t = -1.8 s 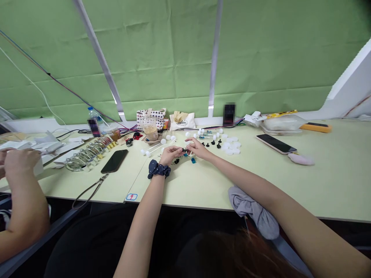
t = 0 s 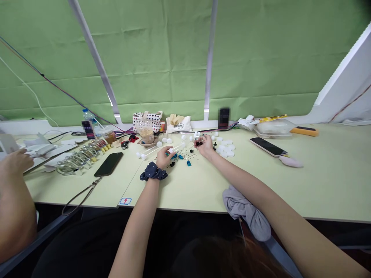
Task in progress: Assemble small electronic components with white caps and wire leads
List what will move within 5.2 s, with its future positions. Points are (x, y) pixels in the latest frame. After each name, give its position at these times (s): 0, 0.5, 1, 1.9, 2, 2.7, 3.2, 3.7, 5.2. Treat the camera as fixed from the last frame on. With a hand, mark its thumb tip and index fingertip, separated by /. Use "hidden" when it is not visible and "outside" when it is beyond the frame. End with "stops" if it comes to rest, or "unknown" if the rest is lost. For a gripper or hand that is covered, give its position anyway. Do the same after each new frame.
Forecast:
small black component with wire lead: (199, 143) (199, 144) (195, 142) (182, 148) (181, 148) (169, 142) stops
clear tube with white end cap: (178, 149) (185, 148) (186, 147) (183, 148) (182, 146) (167, 144) stops
left hand: (176, 153)/(174, 148) (180, 156)/(179, 150) (181, 156)/(181, 151) (178, 154)/(176, 148) (176, 153)/(175, 147) (167, 147)/(164, 144) stops
right hand: (205, 133)/(202, 140) (203, 136)/(202, 137) (196, 139)/(196, 137) (192, 137)/(190, 138) unknown

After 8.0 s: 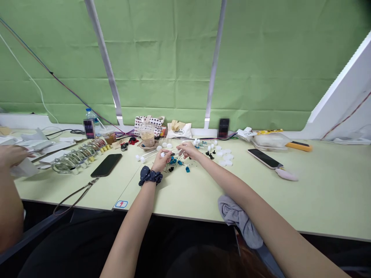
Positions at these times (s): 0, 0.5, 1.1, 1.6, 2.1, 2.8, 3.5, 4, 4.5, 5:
small black component with wire lead: (173, 154) (174, 154) (197, 140) hidden hidden hidden hidden hidden hidden hidden
clear tube with white end cap: (173, 153) (175, 153) (199, 140) (203, 141) stops
white plastic cap: (183, 147) (183, 149) (206, 142) (210, 142) stops
left hand: (171, 152)/(169, 153) (172, 152)/(169, 152) (164, 154)/(159, 150) (154, 160)/(151, 154) (155, 160)/(153, 156) (159, 158)/(158, 154) (173, 160)/(172, 158) (176, 161)/(175, 159) (172, 154)/(170, 154) (167, 153)/(164, 152)
right hand: (177, 148)/(179, 149) (180, 147)/(183, 149) (201, 138)/(205, 138) (209, 137)/(212, 138) unknown

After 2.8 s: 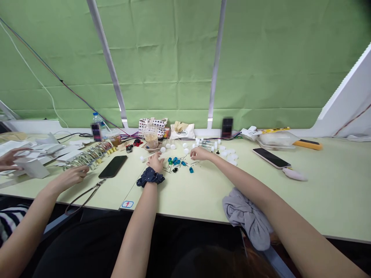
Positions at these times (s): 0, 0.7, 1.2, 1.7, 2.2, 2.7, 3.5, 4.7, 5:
thin metal pin: hidden hidden hidden (181, 159) (176, 164) (177, 159) (182, 145) (186, 160) (186, 160)
left hand: (163, 159)/(161, 155) (176, 160)/(176, 159) (179, 162)/(179, 160) (175, 155)/(173, 155) (171, 154)/(167, 153) (171, 154)/(169, 153) (174, 156)/(173, 152) stops
right hand: (193, 161)/(192, 158) (185, 164)/(182, 162) (185, 164)/(181, 160) (180, 161)/(179, 158) (178, 166)/(177, 166) (178, 159)/(178, 159) (182, 145)/(184, 146) (190, 166)/(189, 163) (189, 165)/(188, 163)

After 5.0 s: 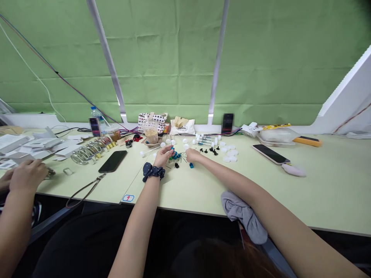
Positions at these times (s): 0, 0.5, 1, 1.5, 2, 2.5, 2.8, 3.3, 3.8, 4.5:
right hand: (189, 161)/(188, 159) (198, 156)/(197, 157) (206, 160)/(202, 161) (206, 163)/(201, 163) stops

